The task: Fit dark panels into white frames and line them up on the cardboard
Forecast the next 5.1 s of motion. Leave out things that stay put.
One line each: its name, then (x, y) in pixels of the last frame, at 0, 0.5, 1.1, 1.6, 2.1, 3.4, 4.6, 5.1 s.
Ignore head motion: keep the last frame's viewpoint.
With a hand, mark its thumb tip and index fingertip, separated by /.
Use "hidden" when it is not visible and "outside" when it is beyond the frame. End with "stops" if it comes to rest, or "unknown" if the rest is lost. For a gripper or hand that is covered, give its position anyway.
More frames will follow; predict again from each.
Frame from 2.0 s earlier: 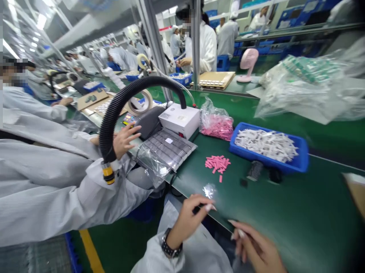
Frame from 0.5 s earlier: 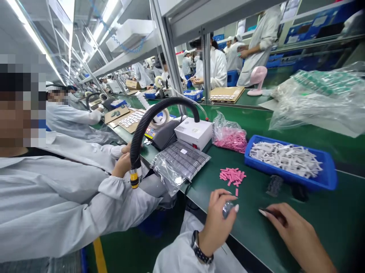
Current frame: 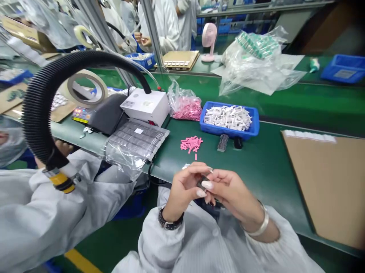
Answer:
dark rectangular panel: (202, 184) (212, 201) (216, 207) (218, 208) (219, 208) (223, 208) (189, 207) (166, 213)
left hand: (207, 192)/(207, 173) (205, 206)/(217, 193) (208, 210)/(220, 200) (210, 210)/(222, 202) (212, 211)/(223, 202) (218, 212)/(228, 204) (180, 201)/(197, 202) (160, 210)/(185, 202)
right hand: (203, 183)/(206, 187) (220, 201)/(212, 210) (223, 207)/(216, 216) (223, 208)/(217, 219) (224, 206)/(219, 217) (225, 209)/(221, 218) (203, 166)/(205, 170) (194, 180)/(191, 178)

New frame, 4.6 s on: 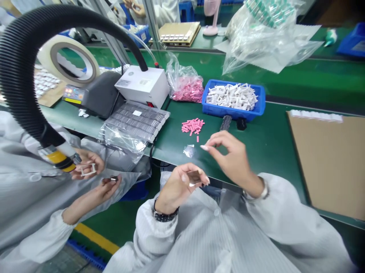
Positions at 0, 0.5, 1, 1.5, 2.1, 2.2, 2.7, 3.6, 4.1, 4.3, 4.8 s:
dark rectangular panel: (194, 177) (179, 178) (203, 182) (218, 174) (211, 176) (214, 178) (216, 179) (216, 175) (217, 174) (219, 173) (209, 172)
left hand: (183, 174)/(200, 177) (164, 180)/(189, 176) (202, 182)/(213, 174) (206, 171)/(225, 171) (200, 176)/(224, 177) (205, 179)/(229, 182) (208, 182)/(231, 184) (208, 174)/(229, 182) (210, 173)/(230, 180) (213, 172)/(228, 175) (200, 167)/(218, 171)
right hand: (206, 145)/(207, 149) (196, 159)/(193, 157) (200, 179)/(192, 184) (214, 191)/(223, 170) (229, 180)/(240, 174) (228, 183)/(242, 176) (228, 184)/(247, 180) (225, 180)/(246, 182) (224, 178)/(241, 180) (225, 178)/(233, 176) (222, 153)/(226, 160)

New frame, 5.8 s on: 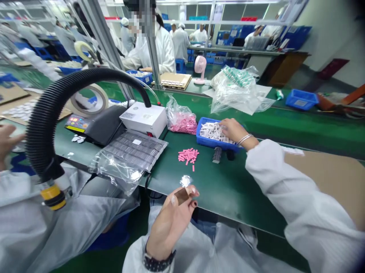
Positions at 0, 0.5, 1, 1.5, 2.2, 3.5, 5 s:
dark rectangular panel: (182, 196) (93, 204) (75, 208) (58, 215) outside (143, 220) (188, 208)
white plastic frame: hidden (225, 127) (230, 121) (187, 146) (77, 211) (156, 217) (170, 208)
left hand: (172, 193)/(186, 192) (88, 204)/(94, 200) (71, 206)/(77, 206) (85, 202)/(74, 212) outside (131, 213)/(150, 211) (170, 207)/(171, 186)

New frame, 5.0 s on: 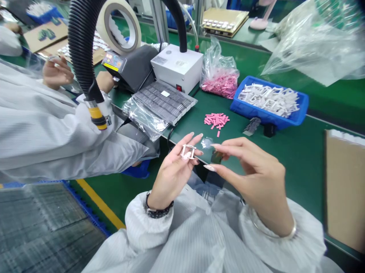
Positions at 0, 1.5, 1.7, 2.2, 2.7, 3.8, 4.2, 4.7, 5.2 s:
dark rectangular panel: (209, 155) (216, 159) (219, 159) (220, 166) (220, 168) (229, 164) (225, 165) (227, 164) (223, 163)
white plastic frame: (188, 152) (202, 154) (203, 154) (208, 164) (212, 168) (207, 158) (210, 159) (212, 159) (215, 162)
left hand: (189, 152)/(193, 135) (197, 150)/(200, 144) (204, 156)/(205, 144) (205, 160)/(213, 157) (208, 165)/(218, 163) (200, 152)/(204, 155) (202, 153)/(212, 148) (208, 155)/(217, 149) (210, 158)/(215, 150)
right hand: (211, 164)/(213, 152) (211, 165)/(214, 158) (213, 165)/(216, 157) (218, 170)/(217, 165) (217, 176)/(216, 165) (226, 171)/(233, 159) (221, 170)/(229, 157) (225, 169)/(232, 159) (224, 170)/(223, 158)

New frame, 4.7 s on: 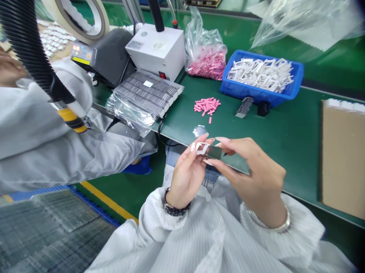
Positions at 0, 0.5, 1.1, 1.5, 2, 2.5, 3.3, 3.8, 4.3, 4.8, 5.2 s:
dark rectangular panel: (214, 152) (211, 152) (210, 157) (212, 158) (225, 159) (240, 158) (233, 150) (226, 147) (221, 143) (222, 151) (224, 155)
white plastic frame: (201, 149) (205, 151) (208, 157) (211, 157) (225, 159) (239, 158) (233, 152) (225, 148) (221, 144) (222, 151) (224, 155)
white backing plate: hidden hidden hidden hidden hidden hidden hidden (243, 108) (244, 108) (241, 145) (235, 142)
left hand: (197, 145)/(205, 138) (199, 148)/(204, 139) (206, 153)/(214, 150) (207, 155)/(214, 152) (219, 157)/(229, 158) (233, 157)/(244, 155) (226, 145)/(246, 156) (218, 146)/(237, 146) (216, 140)/(230, 142) (213, 146)/(231, 152) (216, 153)/(230, 152)
right hand: (214, 157)/(217, 146) (213, 158)/(209, 146) (213, 162)/(205, 145) (213, 163)/(207, 144) (234, 162)/(217, 142) (254, 160)/(235, 138) (239, 154)/(232, 135) (233, 114)/(250, 102) (241, 113)/(248, 103) (242, 144)/(241, 141) (240, 142)/(233, 138)

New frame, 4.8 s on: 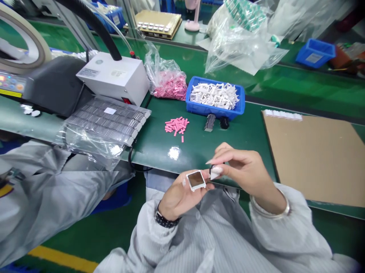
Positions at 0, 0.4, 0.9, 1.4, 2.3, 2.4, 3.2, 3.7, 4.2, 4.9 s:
dark rectangular panel: (196, 180) (199, 183) (199, 183) (189, 184) (136, 188) (129, 191) (170, 193) (191, 189) hidden hidden
white plastic frame: (196, 180) (199, 184) (199, 184) (189, 185) (136, 189) (129, 191) (170, 194) (190, 190) (189, 197) (190, 192)
white backing plate: (211, 171) (206, 167) (205, 166) (201, 169) (150, 169) (143, 171) (186, 175) (197, 193) (195, 199) (190, 188)
left hand: (186, 178)/(204, 177) (190, 184)/(204, 177) (188, 184)/(203, 177) (179, 183)/(196, 177) (119, 191)/(141, 181) (113, 192)/(135, 182) (151, 194)/(179, 185) (184, 187)/(203, 179) (186, 197)/(209, 187) (179, 189)/(198, 183)
right hand: (212, 169)/(210, 167) (211, 165)/(203, 165) (208, 164)/(207, 165) (203, 164)/(204, 172) (183, 154)/(186, 159) (174, 150)/(177, 153) (191, 186)/(182, 166) (195, 205)/(182, 189) (191, 212)/(177, 194) (187, 190)/(183, 188)

